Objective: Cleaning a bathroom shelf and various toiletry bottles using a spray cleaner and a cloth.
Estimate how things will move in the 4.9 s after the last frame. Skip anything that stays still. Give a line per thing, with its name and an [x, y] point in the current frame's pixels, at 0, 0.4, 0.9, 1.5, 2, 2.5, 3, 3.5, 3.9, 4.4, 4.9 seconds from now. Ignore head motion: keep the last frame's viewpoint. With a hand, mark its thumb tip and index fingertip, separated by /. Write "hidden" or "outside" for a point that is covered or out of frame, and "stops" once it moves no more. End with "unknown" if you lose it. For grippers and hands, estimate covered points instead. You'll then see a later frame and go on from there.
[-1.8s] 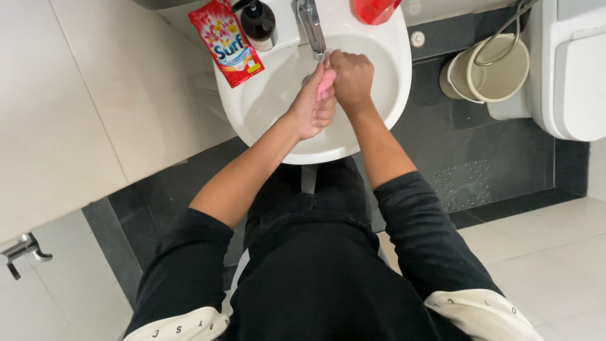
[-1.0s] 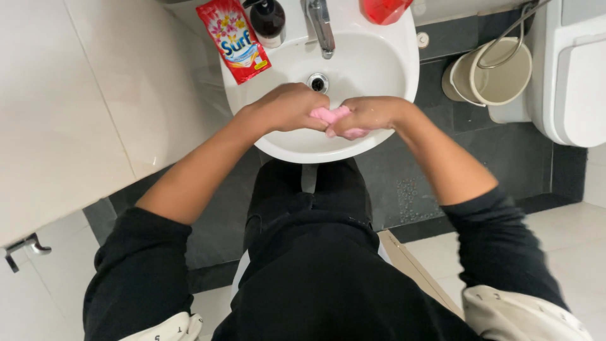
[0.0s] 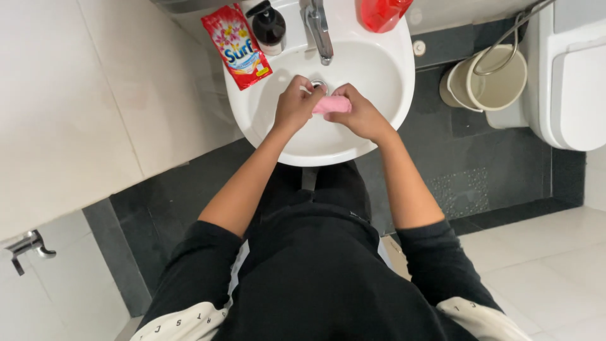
pink cloth: [332, 105] [325, 109] [323, 98] [323, 101] [320, 105] [319, 101] [334, 109] [353, 104] [370, 80] [385, 87] [389, 88]
brown pump bottle with white label: hidden hidden hidden hidden hidden hidden hidden hidden hidden [354, 105] [351, 122]
left hand: [323, 87]/[309, 93] [321, 85]/[325, 93] [307, 90]/[288, 83] [310, 101]/[317, 90] [304, 105]/[313, 93] [309, 97]/[314, 119] [273, 79]/[244, 63] unknown
right hand: [326, 117]/[335, 100] [334, 100]/[329, 116] [337, 105]/[341, 93] [346, 113]/[344, 111] [335, 123]/[327, 121] [325, 116]/[336, 89] [354, 109]/[342, 90] [387, 110]/[366, 80] [354, 104]/[371, 90] [371, 85]/[358, 63] [381, 88]/[360, 76]

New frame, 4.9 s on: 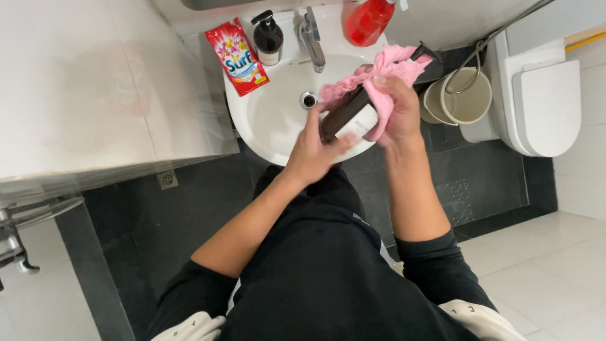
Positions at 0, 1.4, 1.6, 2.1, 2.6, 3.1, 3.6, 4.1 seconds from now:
pink cloth: [388, 81] [341, 123] [346, 140] [392, 107] [339, 97] [341, 162] [336, 112] [374, 94]
brown pump bottle with white label: [354, 114] [329, 114] [327, 105] [316, 98] [328, 119] [332, 112] [318, 97] [333, 84]
left hand: [338, 113]/[357, 117] [336, 65]/[338, 73] [315, 48]/[328, 62] [291, 41]/[303, 53] [321, 52]/[331, 67] [293, 47]/[306, 68] [300, 32]/[311, 58] [321, 49]/[321, 52]
right hand: [381, 80]/[361, 71] [334, 139]/[319, 112] [340, 140]/[319, 107] [408, 105]/[382, 91] [341, 81]/[321, 79] [352, 105]/[320, 116] [326, 111]/[334, 74] [388, 78]/[366, 64]

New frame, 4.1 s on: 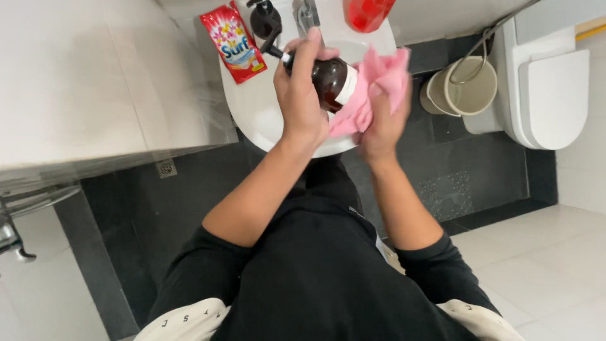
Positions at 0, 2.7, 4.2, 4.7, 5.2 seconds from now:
pink cloth: [371, 93] [307, 88] [346, 63] stops
brown pump bottle with white label: [329, 82] outside hidden hidden hidden
brown shampoo pump bottle: [265, 21] [265, 21] [316, 105] [311, 93] [313, 74]
red spray bottle: [368, 13] [368, 13] [365, 13] [359, 102] [359, 130]
left hand: [317, 47]/[318, 50] outside [331, 103]/[320, 86] [303, 74]/[307, 65] [310, 55]/[307, 49]
right hand: [385, 77]/[363, 63] [306, 80]/[291, 69] outside [350, 116]/[338, 86] [344, 138]/[338, 121]

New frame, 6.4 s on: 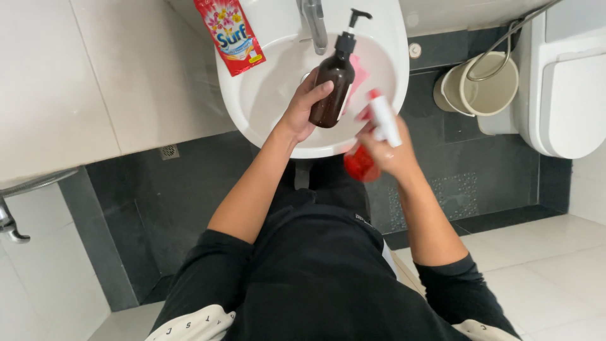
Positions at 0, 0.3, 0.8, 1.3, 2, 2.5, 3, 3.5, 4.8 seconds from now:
pink cloth: [358, 76] [358, 76] [358, 76] [333, 92] [275, 110] [279, 107] [266, 130] [282, 116] [309, 119]
brown shampoo pump bottle: [332, 87] [319, 89] [297, 104] [284, 92] [313, 111] [321, 108] [318, 125] [308, 87] [322, 123]
red spray bottle: [366, 154] [370, 116] outside [345, 15] stops
left hand: [330, 83]/[338, 69] [322, 91]/[320, 69] [292, 99]/[295, 87] [266, 83]/[289, 80] [318, 152]/[308, 87] [325, 141]/[301, 79] [320, 132]/[307, 98] [282, 100]/[315, 122] [320, 153]/[329, 129]
right hand: [361, 136]/[363, 118] [371, 102]/[382, 66] outside [338, 88]/[338, 74] [328, 71]/[314, 73] [313, 80]/[307, 73] [337, 87]/[331, 63] [309, 101]/[307, 75] [349, 87]/[323, 80]

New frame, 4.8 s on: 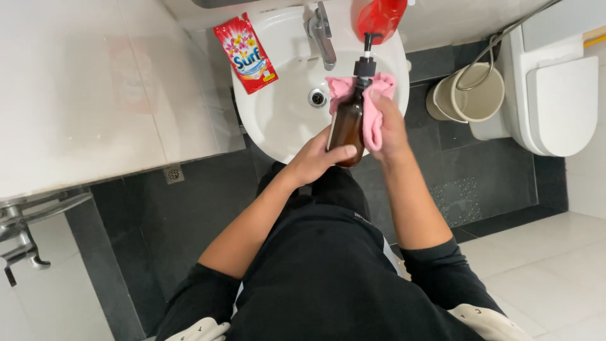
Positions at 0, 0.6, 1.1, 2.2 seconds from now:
pink cloth: [372, 104] [404, 119] [402, 122] [393, 126]
brown shampoo pump bottle: [349, 125] [352, 114] stops
left hand: [352, 150]/[355, 130] [359, 141]/[337, 105] [353, 134]/[331, 95] [358, 139]/[332, 96]
right hand: [377, 89]/[350, 85] [398, 86]/[397, 76] [389, 89]/[396, 84] [397, 99]/[395, 68]

